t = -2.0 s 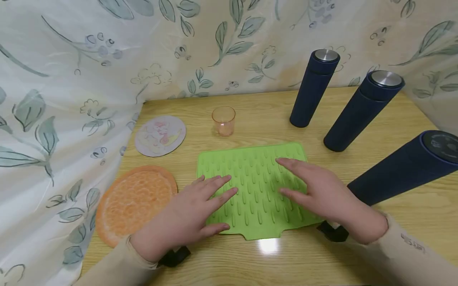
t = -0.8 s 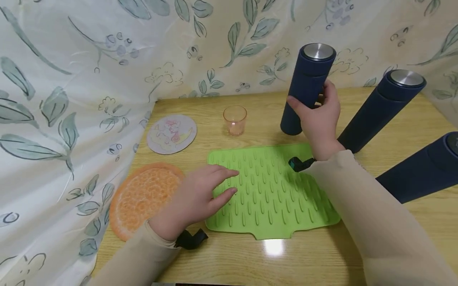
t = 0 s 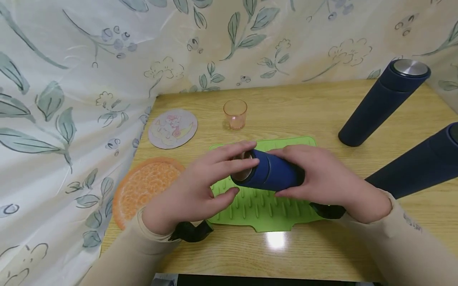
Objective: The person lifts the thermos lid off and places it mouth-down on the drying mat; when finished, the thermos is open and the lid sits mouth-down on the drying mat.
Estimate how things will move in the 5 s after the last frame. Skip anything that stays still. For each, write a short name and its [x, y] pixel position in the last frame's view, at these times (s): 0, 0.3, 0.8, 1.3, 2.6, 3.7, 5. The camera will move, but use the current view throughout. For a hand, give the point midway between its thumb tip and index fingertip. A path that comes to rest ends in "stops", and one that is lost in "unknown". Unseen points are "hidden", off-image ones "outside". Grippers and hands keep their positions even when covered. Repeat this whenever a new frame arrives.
navy thermos body: [285, 173] [280, 178] [280, 174] [275, 182] [274, 180] [274, 171] [299, 98]
navy lid with silver top: [250, 168] [244, 178] [248, 173] [240, 182] [239, 180] [214, 175] [227, 165]
left hand: [248, 174] [244, 182] [251, 182] [243, 192] [238, 190] [216, 170] [233, 164]
right hand: [272, 176] [269, 180] [270, 177] [266, 184] [267, 182] [272, 173] [301, 89]

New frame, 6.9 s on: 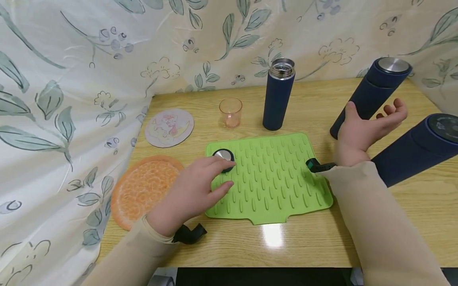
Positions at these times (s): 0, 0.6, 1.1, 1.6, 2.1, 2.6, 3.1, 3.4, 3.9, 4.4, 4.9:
navy thermos body: [364, 105] [353, 102] [309, 129] [287, 170] [280, 177] [276, 179] stops
navy lid with silver top: [389, 71] [379, 67] [314, 90] [250, 162] [245, 177] [238, 181] [241, 176] [236, 181] [241, 176] [238, 178] [237, 179]
left hand: [235, 175] [239, 181] [238, 173] [239, 166] [248, 184] [247, 179] [242, 182] [238, 182] [239, 186] stops
right hand: [377, 97] [357, 96] [311, 124] [281, 172] [275, 180] stops

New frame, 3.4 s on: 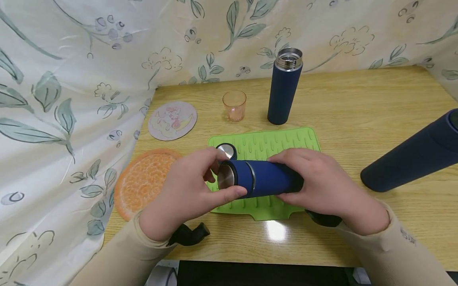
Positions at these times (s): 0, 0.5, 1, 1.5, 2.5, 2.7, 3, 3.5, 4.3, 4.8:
navy thermos body: [276, 178] [279, 174] [278, 176] [278, 176] [317, 127] [348, 102] [363, 93] [361, 98] [359, 98] [357, 98]
navy lid with silver top: [235, 179] [240, 175] [237, 176] [237, 177] [240, 169] [251, 175] [260, 176] [264, 173] stops
left hand: [239, 179] [239, 184] [237, 181] [236, 184] [243, 171] [256, 177] [266, 177] [270, 172] [255, 176] [252, 192]
right hand: [275, 180] [277, 177] [276, 178] [276, 178] [321, 131] [348, 107] [364, 95] [364, 98] [364, 97] [370, 134]

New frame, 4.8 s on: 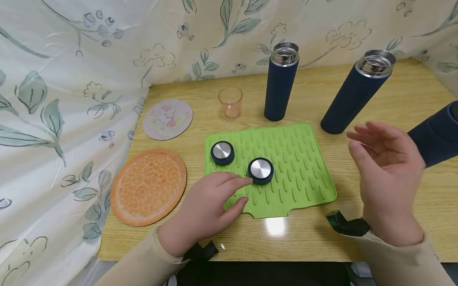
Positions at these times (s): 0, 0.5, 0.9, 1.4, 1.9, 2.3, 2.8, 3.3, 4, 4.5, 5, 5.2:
navy thermos body: [425, 141] [425, 141] [403, 149] [355, 173] [300, 185] [290, 182] [286, 182] [283, 179] [280, 178] [285, 175] [278, 183] [282, 178]
navy lid with black top: [450, 120] [450, 120] [447, 121] [323, 152] [262, 177] [250, 177] [247, 179] [245, 175] [243, 178] [250, 174] [241, 183] [243, 178]
left hand: [250, 191] [242, 192] [245, 194] [250, 181] [267, 181] [255, 179] [254, 180] [250, 177] [252, 182] [253, 189] [247, 183] [252, 184]

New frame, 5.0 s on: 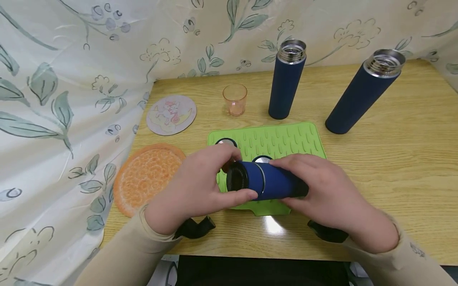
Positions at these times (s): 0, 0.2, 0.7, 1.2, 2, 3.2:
navy thermos body: [283, 181] [287, 177] [286, 176] [290, 174] [381, 142] [421, 152]
navy lid with black top: [245, 180] [247, 175] [246, 176] [251, 172] [270, 135] [300, 144]
left hand: [251, 180] [255, 182] [251, 179] [251, 181] [277, 137] [303, 141]
right hand: [278, 182] [280, 180] [280, 180] [284, 176] [387, 144] [438, 148]

